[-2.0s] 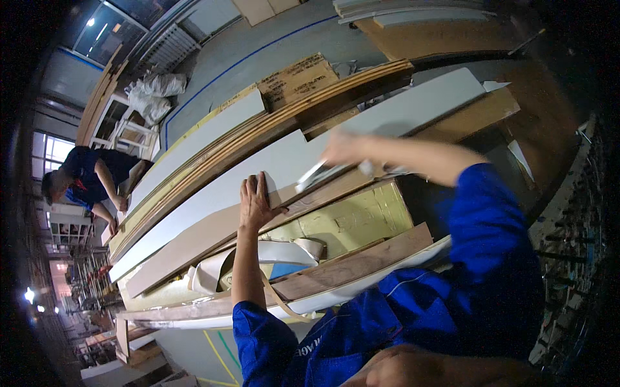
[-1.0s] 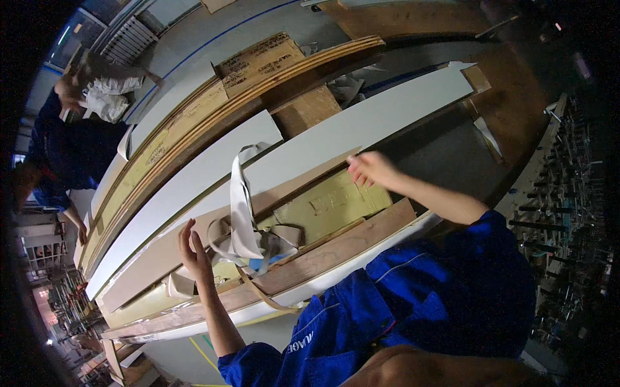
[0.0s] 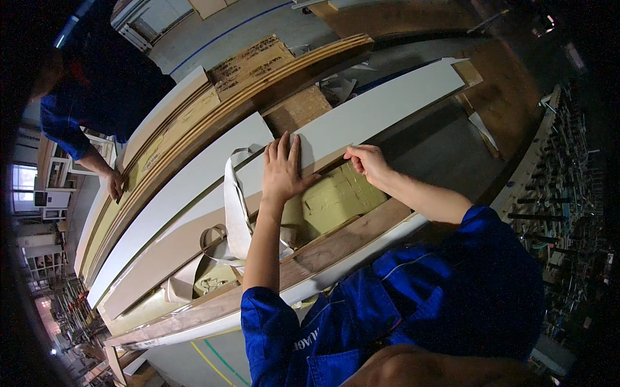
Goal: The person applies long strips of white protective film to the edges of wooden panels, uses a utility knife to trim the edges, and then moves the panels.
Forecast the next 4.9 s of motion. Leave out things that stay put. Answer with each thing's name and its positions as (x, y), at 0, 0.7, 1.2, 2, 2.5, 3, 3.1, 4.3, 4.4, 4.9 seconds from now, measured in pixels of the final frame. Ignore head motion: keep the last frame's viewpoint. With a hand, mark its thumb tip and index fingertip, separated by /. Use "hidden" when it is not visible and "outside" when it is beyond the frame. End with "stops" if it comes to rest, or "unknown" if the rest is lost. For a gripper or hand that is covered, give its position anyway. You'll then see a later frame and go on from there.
long wooden panel: (255, 186) (255, 186) (245, 211) (215, 234) (203, 257) (213, 271) (222, 262) (276, 153) (295, 146) (306, 147)
small white film scrap: (347, 155) (421, 149) hidden hidden hidden hidden hidden hidden hidden hidden
right hand: (350, 148)/(350, 155) (436, 142)/(436, 145) (354, 153)/(321, 113) (346, 145)/(314, 126) (341, 163)/(305, 141) (349, 182)/(327, 166) (361, 167)/(336, 152) (346, 147)/(340, 141) (343, 148)/(337, 142) (325, 137)/(319, 117)

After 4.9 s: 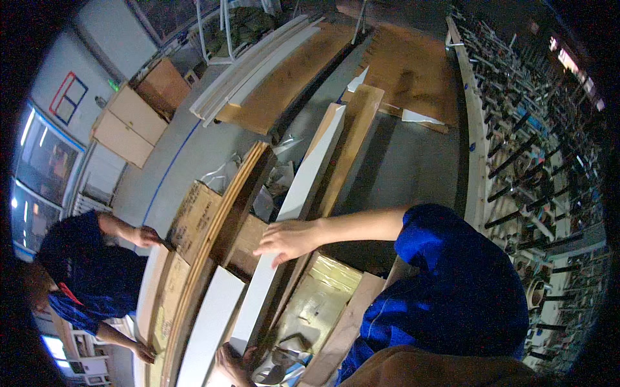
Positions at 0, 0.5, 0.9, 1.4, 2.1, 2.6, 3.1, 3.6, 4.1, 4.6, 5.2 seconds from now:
long wooden panel: (262, 295) (254, 307) (256, 296) (258, 305) (254, 303) (252, 301) (253, 304) (247, 300) (258, 289) (262, 288) (258, 296)
wide white film sheet: hidden hidden hidden hidden hidden hidden hidden (289, 210) (293, 203) (301, 204) (309, 203)
left hand: (249, 348)/(230, 350) (256, 340)/(226, 337) (304, 227)/(272, 229) (312, 224)/(276, 225) (318, 207)/(284, 210) (313, 210)/(281, 211) (318, 210)/(286, 209) (312, 206)/(280, 209) (304, 202)/(281, 204) (298, 210)/(280, 206) (323, 225)/(299, 192)
right hand: (275, 269)/(262, 255) (335, 117)/(339, 109) (341, 120)/(344, 113) (353, 132)/(354, 116) (355, 138)/(361, 140) (348, 139)/(353, 131) (354, 138)/(362, 137) (351, 144)/(354, 139) (353, 140)/(361, 135) (358, 137)/(365, 137) (346, 143)/(353, 144)

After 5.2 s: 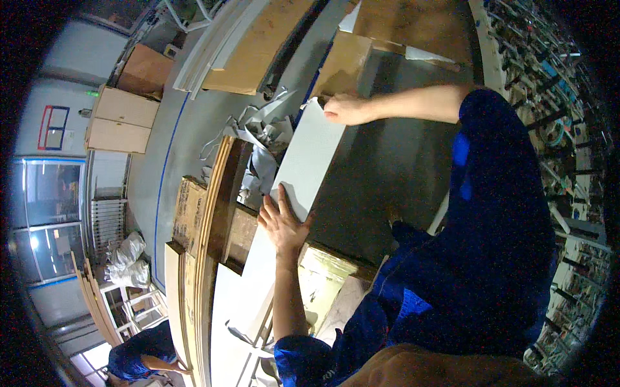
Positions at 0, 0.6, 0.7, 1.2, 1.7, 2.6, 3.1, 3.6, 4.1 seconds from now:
wide white film sheet: (305, 169) (298, 185) (296, 187) (289, 209) (271, 223) (280, 210) (259, 258) (252, 318) (257, 285)
left hand: (309, 215)/(277, 186) (302, 243)/(254, 231) (295, 252)/(252, 240) (298, 250)/(252, 237) (300, 242)/(250, 230) (237, 198)/(249, 208) (219, 257)/(234, 266) (213, 368)/(222, 367) (254, 273)/(248, 274)
right hand: (325, 116)/(335, 115) (301, 106)/(320, 91) (311, 99)/(322, 94) (288, 153)/(306, 141) (235, 210)/(261, 210) (298, 137)/(298, 128) (296, 135)/(297, 126) (300, 130)/(299, 117) (256, 235)/(256, 228)

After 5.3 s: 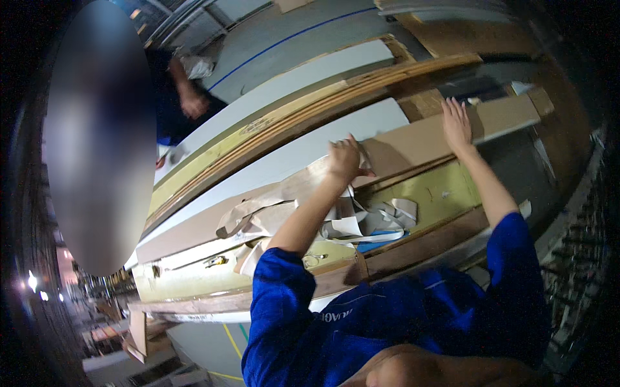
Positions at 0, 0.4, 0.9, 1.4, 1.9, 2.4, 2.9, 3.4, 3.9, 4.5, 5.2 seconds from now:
wide white film sheet: (295, 192) (287, 181) (242, 220) (243, 243) (247, 227) (243, 209) (238, 206) (281, 213) stops
thin white film strip: (499, 134) (499, 134) (499, 134) (499, 134) (499, 134) (499, 134) (499, 134) (499, 134) (499, 134) (502, 124) (460, 146)
left hand: (369, 175)/(346, 140) (371, 166)/(354, 150) (222, 234)/(215, 236) (269, 182)/(251, 172) (285, 177)/(275, 179) (222, 197)/(217, 202) (179, 203)/(174, 205) (374, 181)/(364, 139) (394, 173)/(381, 129) (395, 171)/(384, 128) (453, 152)/(441, 112)
right hand: (446, 115)/(446, 101) (384, 142)/(386, 126) (385, 143)/(386, 132) (383, 143)/(385, 130) (386, 142)/(386, 129) (387, 144)/(388, 132) (388, 144)/(390, 134) (397, 136)/(397, 121) (449, 151)/(450, 143) (451, 146)/(452, 142) (479, 145)/(482, 143)

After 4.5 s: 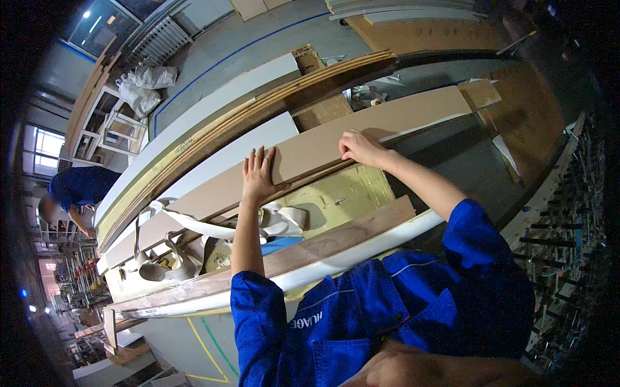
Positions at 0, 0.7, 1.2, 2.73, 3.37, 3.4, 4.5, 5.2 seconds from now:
long wooden panel: (266, 174) (266, 174) (266, 174) (184, 214) (217, 205) (214, 205) (188, 220) (179, 227)
wide white film sheet: (199, 227) (199, 227) (199, 227) (173, 268) (187, 255) (184, 255) (192, 252) (171, 271)
thin white film strip: (421, 126) (369, 154) (506, 144) hidden hidden hidden hidden hidden
left hand: (287, 185)/(272, 147) (349, 163)/(331, 124) (340, 162)/(327, 128) (153, 269)/(145, 266) (176, 240)/(157, 211) (174, 239)/(153, 212) (180, 234)/(171, 222) (94, 262)/(103, 257)
right hand: (344, 158)/(345, 152) (379, 153)/(383, 151) (557, 167)/(558, 167) (252, 201)/(235, 160) (247, 216)/(222, 181) (247, 217)/(221, 183) (279, 179)/(273, 155) (205, 217)/(204, 191)

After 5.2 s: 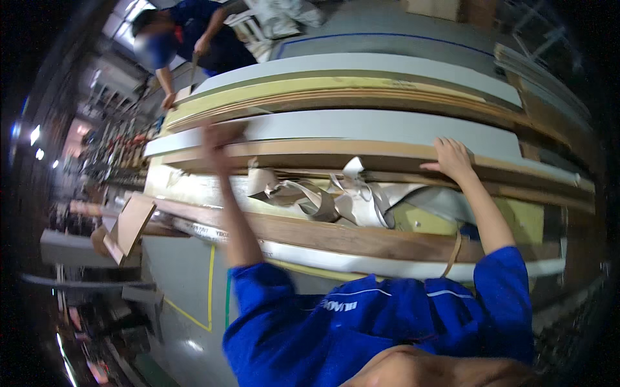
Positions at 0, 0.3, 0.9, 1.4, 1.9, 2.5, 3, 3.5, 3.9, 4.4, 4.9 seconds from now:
long wooden panel: (354, 157) (346, 151) (409, 166) (425, 180) (440, 193) (434, 167) stops
wide white film sheet: (334, 201) (331, 199) (356, 208) stops
long narrow white film strip: (504, 164) (504, 164) (504, 164) (504, 164) (559, 233) (564, 196) (557, 211) (485, 238) (461, 222) (488, 197) (196, 285)
left hand: (216, 114)/(242, 117) (186, 212)/(196, 213) (379, 177)/(379, 130) (363, 201)/(376, 171) (365, 197)/(384, 185) (371, 196)/(385, 168) (383, 196)/(391, 155) (390, 183)/(397, 147) (487, 210)/(494, 188) (478, 185)/(482, 193) (121, 314)/(123, 313)
right hand: (423, 168)/(438, 143) (424, 164)/(438, 143) (419, 174)/(429, 156) (406, 201)/(408, 176) (557, 219)/(562, 220) (561, 201)/(560, 203) (553, 210)/(552, 212) (427, 228)/(434, 236) (425, 203)/(436, 214) (507, 209)/(520, 183) (513, 202)/(520, 175)

